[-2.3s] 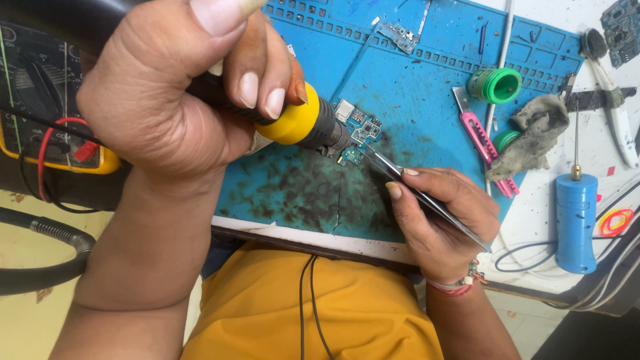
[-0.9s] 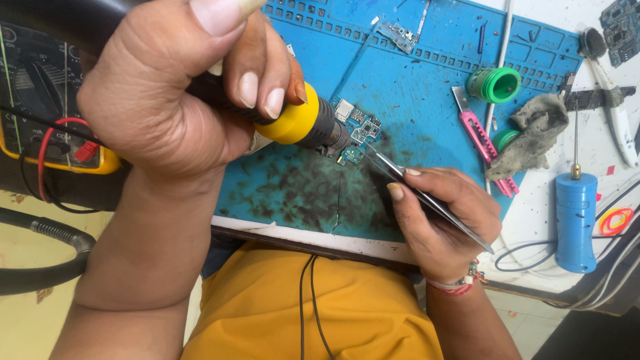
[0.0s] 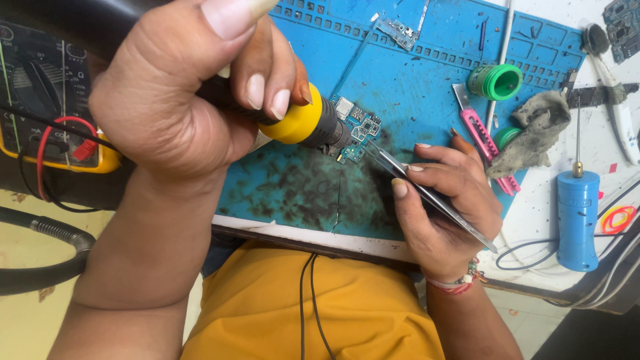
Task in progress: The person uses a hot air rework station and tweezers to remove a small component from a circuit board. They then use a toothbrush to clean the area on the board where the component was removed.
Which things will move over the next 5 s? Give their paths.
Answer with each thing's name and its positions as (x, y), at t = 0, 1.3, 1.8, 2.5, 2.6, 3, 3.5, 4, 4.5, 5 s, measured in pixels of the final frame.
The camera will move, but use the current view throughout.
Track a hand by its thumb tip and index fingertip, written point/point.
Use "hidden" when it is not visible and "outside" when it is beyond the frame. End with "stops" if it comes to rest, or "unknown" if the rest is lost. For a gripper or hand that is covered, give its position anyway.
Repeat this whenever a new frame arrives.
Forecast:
left hand: (202, 29)/(243, 60) (205, 29)/(248, 57) (206, 30)/(246, 54) (205, 28)/(245, 54) (205, 28)/(244, 54) (207, 26)/(245, 52) (203, 20)/(245, 44) (210, 28)/(248, 64) (212, 27)/(242, 74) (207, 23)/(250, 52)

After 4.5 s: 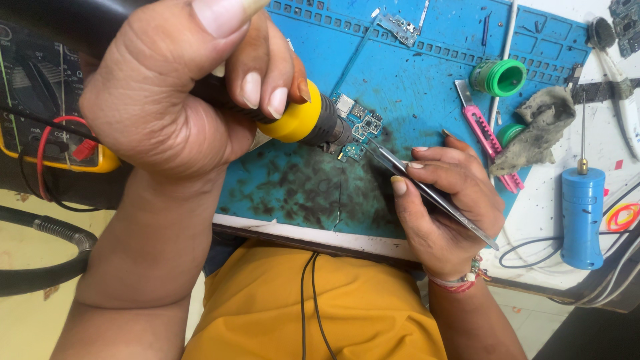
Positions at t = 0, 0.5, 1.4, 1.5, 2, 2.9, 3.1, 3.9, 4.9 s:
black and yellow hot air gun: (208, 88) (205, 88) (207, 91) (207, 92) (211, 87) (218, 80) (219, 81) (273, 107) (268, 107)
metal tweezers: (433, 195) (433, 195) (432, 198) (432, 199) (433, 198) (434, 196) (435, 195) (451, 178) (443, 182)
left hand: (204, 27)/(235, 73) (198, 22)/(242, 51) (202, 19)/(241, 36) (199, 19)/(238, 35) (202, 31)/(242, 57) (188, 19)/(242, 67) (187, 25)/(243, 66) (293, 45)/(298, 90) (276, 61)/(282, 89)
right hand: (400, 175)/(415, 168) (400, 176)/(415, 168) (399, 177)/(414, 170) (398, 178)/(415, 172) (400, 177)/(416, 176) (401, 174)/(415, 174) (404, 174)/(417, 174) (418, 160)/(431, 155) (407, 166)/(422, 160)

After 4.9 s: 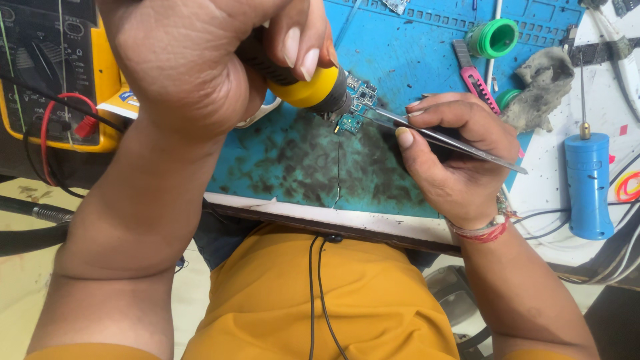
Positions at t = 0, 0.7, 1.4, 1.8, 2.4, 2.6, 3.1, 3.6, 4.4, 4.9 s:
left hand: outside/(273, 40) (261, 1)/(270, 38) (261, 4)/(273, 39) (262, 6)/(273, 37) (264, 4)/(275, 36) (264, 5)/(275, 36) (266, 5)/(276, 32) (268, 7)/(278, 33) (270, 7)/(279, 32) (272, 10)/(281, 32)

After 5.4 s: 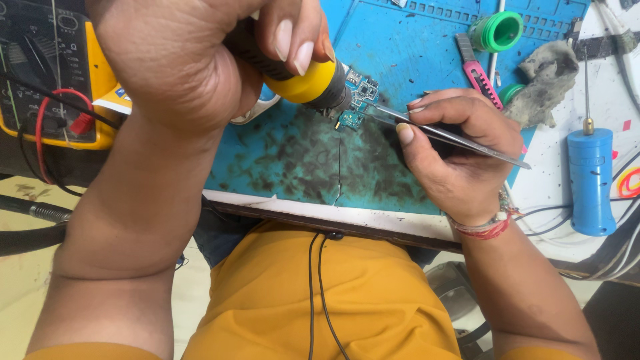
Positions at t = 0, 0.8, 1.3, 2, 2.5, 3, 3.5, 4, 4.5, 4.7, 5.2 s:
left hand: outside/(281, 21) outside/(285, 17) (279, 5)/(291, 22) (284, 8)/(295, 26) (282, 4)/(289, 27) (278, 1)/(286, 28) (278, 2)/(283, 33) outside/(282, 35) outside/(279, 41) outside/(275, 40) outside/(272, 21)

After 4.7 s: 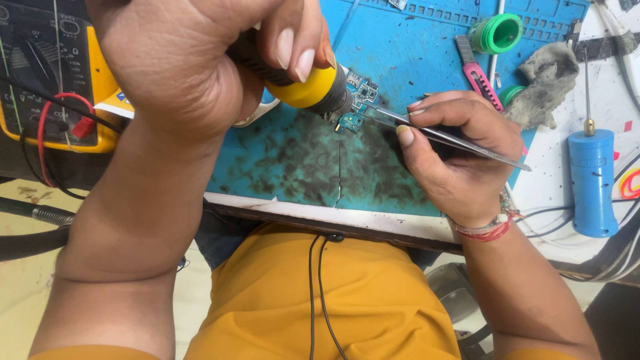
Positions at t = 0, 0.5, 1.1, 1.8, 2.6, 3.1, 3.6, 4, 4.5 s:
black and yellow hot air gun: (252, 57) (248, 51) (235, 26) (226, 24) (211, 0) (74, 190) outside outside outside
metal tweezers: (446, 139) (446, 134) (448, 131) (447, 131) (449, 130) (456, 120) (455, 120) (455, 116) (439, 88)
left hand: (268, 3)/(274, 45) outside/(271, 26) outside/(282, 12) outside/(272, 17) outside/(276, 34) outside/(33, 186) outside outside (193, 136)/(168, 117)
right hand: (406, 125)/(420, 118) (407, 123)/(421, 116) (408, 120)/(420, 112) (410, 119)/(422, 112) (413, 117)/(424, 111) (430, 112)/(438, 102) (424, 113)/(431, 106) (426, 110)/(431, 103) (415, 91)/(405, 67)

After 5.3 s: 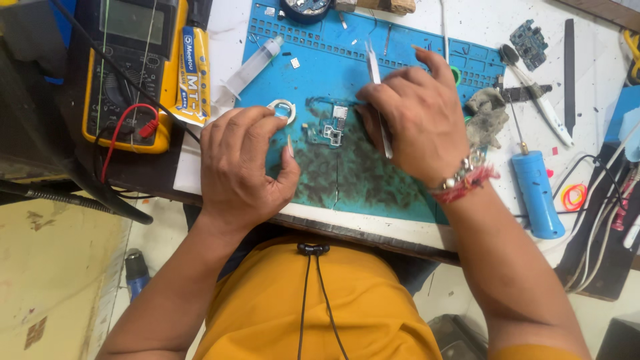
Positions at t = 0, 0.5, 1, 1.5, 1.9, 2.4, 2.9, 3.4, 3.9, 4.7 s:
metal tweezers: (378, 98) (394, 172) (392, 165) (400, 168) (415, 165) (436, 173) (453, 171) (401, 173) (401, 157) (389, 159)
blue phone circuit board with long narrow arm: (336, 120) (348, 149) (349, 152) (354, 151) stops
white magnifying loupe: (277, 114) (277, 114) (284, 122) (290, 126) (292, 127) (292, 127) (292, 125) (333, 127) (338, 130) (339, 134)
left hand: (286, 150)/(279, 119) (291, 151)/(278, 112) (292, 148)/(281, 113) (295, 149)/(279, 107) (294, 148)/(273, 116) (294, 147)/(274, 116) (293, 147)/(274, 117) (329, 150)/(314, 118) (339, 157)/(324, 125) (339, 159)/(326, 127)
right hand: (367, 106)/(365, 99) (373, 168)/(379, 161) (370, 164)/(378, 153) (376, 163)/(383, 159) (396, 162)/(401, 157) (428, 167)/(423, 145) (454, 147)/(430, 148) (384, 166)/(383, 145) (384, 161)/(386, 140) (367, 168)/(374, 142)

